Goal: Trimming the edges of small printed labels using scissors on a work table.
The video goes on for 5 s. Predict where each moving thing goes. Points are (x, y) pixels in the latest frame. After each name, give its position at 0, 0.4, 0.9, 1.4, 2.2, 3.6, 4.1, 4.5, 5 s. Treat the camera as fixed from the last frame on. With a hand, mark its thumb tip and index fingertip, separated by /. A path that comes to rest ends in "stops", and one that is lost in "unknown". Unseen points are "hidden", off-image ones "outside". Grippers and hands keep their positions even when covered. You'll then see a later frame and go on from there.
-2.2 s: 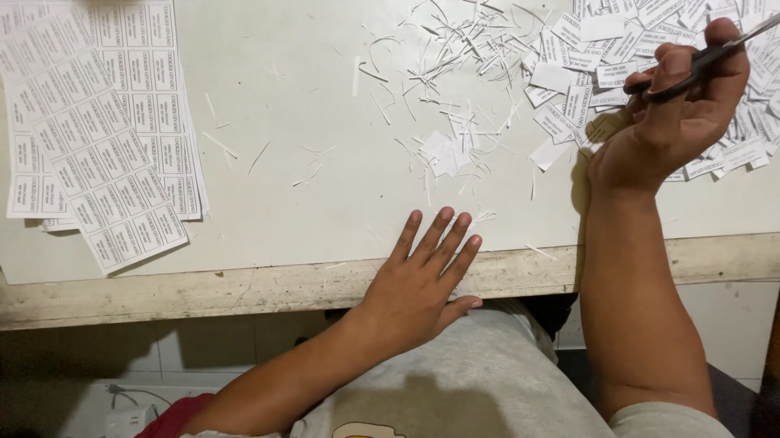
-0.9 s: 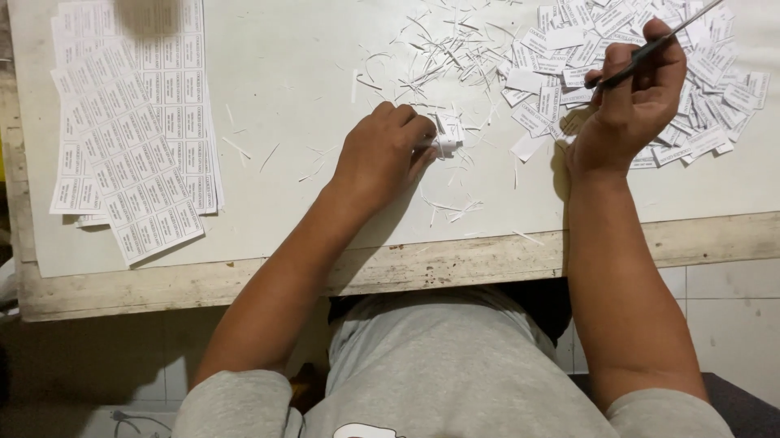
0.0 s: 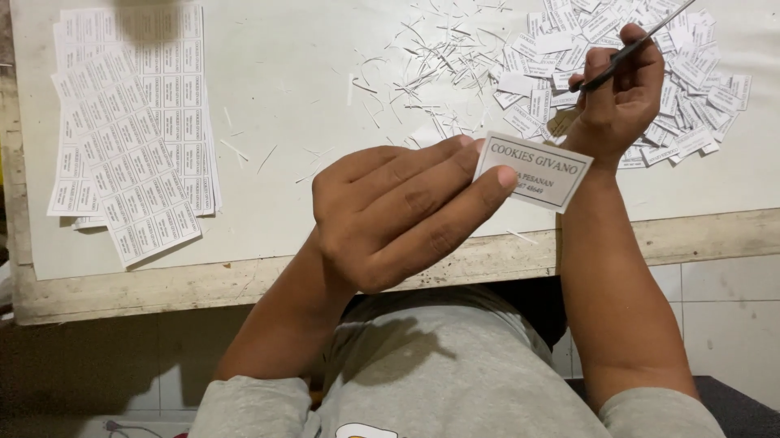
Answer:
black-handled scissors: (633, 49) (625, 51) (503, 80) (473, 101) (465, 116) (465, 113) (468, 113) (471, 115) (465, 118)
small printed paper label: (533, 172) (460, 53) (458, 63) (452, 74) (432, 63) (438, 72) (443, 78) (446, 83) (430, 66)
left hand: (496, 172)/(506, 173) (446, 77)/(440, 58) (437, 80)/(434, 61) (453, 78)/(447, 47) (426, 56)/(417, 36) (433, 63)/(417, 37) (440, 66)/(424, 41) (444, 71)/(431, 44) (423, 58)/(405, 33)
right hand: (599, 55)/(624, 36) (583, 61)/(614, 39) (471, 112)/(492, 66) (453, 137)/(465, 87) (457, 161)/(459, 106) (455, 158)/(457, 106) (454, 156)/(459, 107) (461, 158)/(467, 103) (458, 161)/(455, 108)

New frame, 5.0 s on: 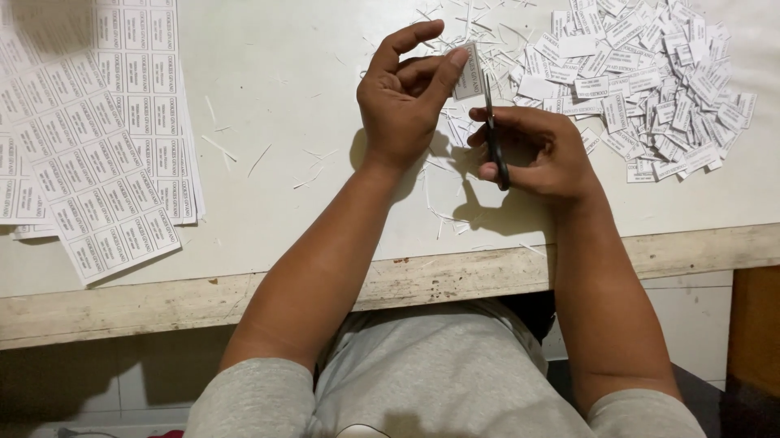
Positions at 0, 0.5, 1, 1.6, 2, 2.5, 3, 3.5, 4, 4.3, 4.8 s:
small printed paper label: (466, 71) (465, 70) (469, 73) (468, 73) (472, 77) (473, 77) (476, 80) (480, 86) (482, 88) stops
left hand: (460, 61)/(439, 30) (460, 60)/(437, 30) (466, 64)/(443, 33) (464, 63)/(443, 34) (469, 66)/(447, 35) (473, 69)/(451, 29) (476, 73)/(454, 32) (481, 77)/(462, 34) (484, 81)/(465, 37) (487, 84)/(469, 40) (488, 86)/(471, 44)

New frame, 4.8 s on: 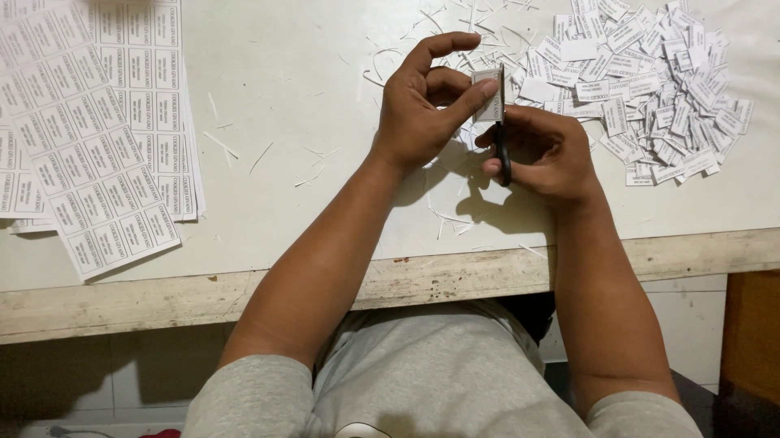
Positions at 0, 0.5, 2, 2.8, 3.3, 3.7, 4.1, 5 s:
black-handled scissors: (502, 125) (504, 119) (511, 112) stops
small printed paper label: (487, 95) (489, 88) (490, 72) (496, 69) (496, 70) (501, 71) stops
left hand: (492, 87)/(475, 45) (489, 84)/(482, 42) (486, 79)/(465, 80) (489, 83)/(468, 84) stops
right hand: (483, 167)/(492, 118) (484, 161)/(499, 109) (488, 156)/(498, 100) (492, 158)/(497, 101) (490, 157)/(498, 102) (496, 161)/(500, 106) (495, 160)/(501, 106) (495, 162)/(509, 106)

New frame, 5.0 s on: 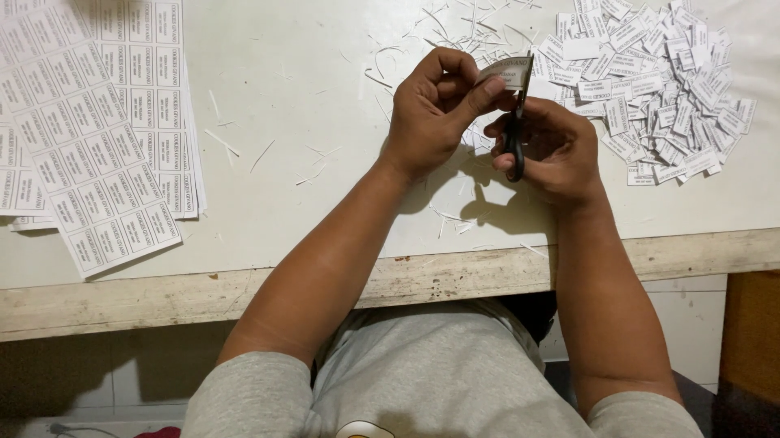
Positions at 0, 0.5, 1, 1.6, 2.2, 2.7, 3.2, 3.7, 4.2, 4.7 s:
small printed paper label: (506, 74) (496, 69) (500, 78) (488, 57) (494, 62) (496, 61) (495, 63) (499, 65) (503, 71) (506, 75)
left hand: (496, 89)/(477, 82) (492, 84)/(489, 52) (489, 84)/(482, 79) (489, 78)/(488, 79) (496, 84)/(496, 99) stops
right hand: (497, 161)/(511, 105) (491, 152)/(507, 102) (490, 155)/(506, 98) (489, 155)/(500, 95) (489, 167)/(495, 107) (489, 164)/(497, 105) (485, 161)/(493, 105) (490, 162)/(502, 107) stops

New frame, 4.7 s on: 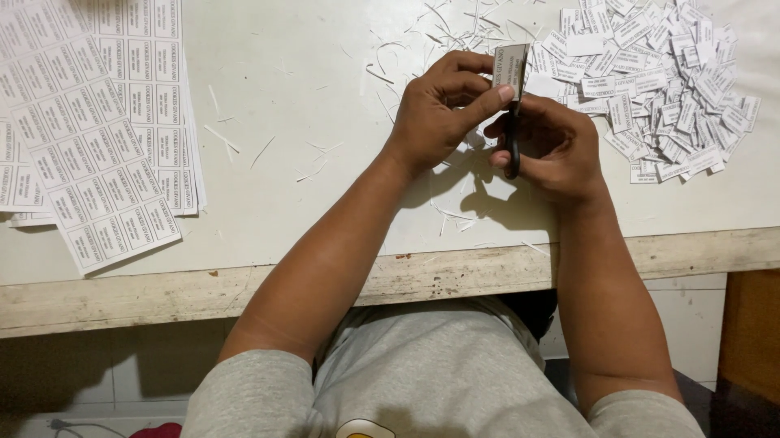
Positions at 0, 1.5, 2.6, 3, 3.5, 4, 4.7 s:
black-handled scissors: (514, 112) (527, 108) (511, 118) (506, 122) (506, 122) (505, 121) (532, 96)
small printed paper label: (509, 72) (513, 58) (474, 68) (478, 73) (480, 80) (479, 80) (478, 67)
left hand: (506, 94)/(503, 99) (504, 83)/(510, 89) (492, 76)/(482, 76) (495, 79)/(490, 92) (497, 87)/(490, 98) (496, 87)/(487, 98) (490, 74)/(493, 81)
right hand: (494, 157)/(507, 100) (503, 153)/(517, 87) (499, 163)/(509, 103) (491, 165)/(492, 110) (491, 166)/(497, 111) (492, 165)/(503, 109) (509, 135)/(528, 83)

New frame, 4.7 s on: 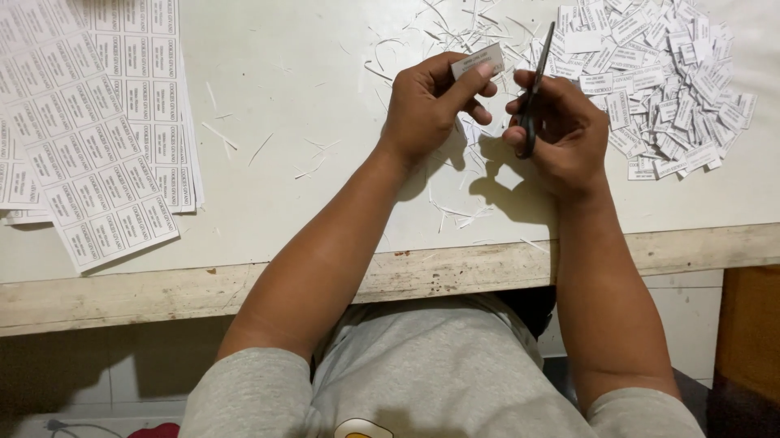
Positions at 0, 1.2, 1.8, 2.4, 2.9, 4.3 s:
black-handled scissors: (531, 92) (680, 63) (619, 95) (557, 127) (572, 143) (582, 217)
small printed paper label: (478, 63) (610, 37) outside (575, 53) (579, 80) (608, 137)
left hand: (490, 69)/(493, 77) (608, 68)/(589, 61) outside/(763, 88) (574, 88)/(561, 64) (568, 100)/(557, 98) (591, 175)/(566, 148)
right hand: (508, 131)/(527, 80) (637, 73)/(681, 41) (655, 70)/(651, 95) (533, 174)/(544, 106) (529, 201)/(569, 120) (534, 282)/(591, 199)

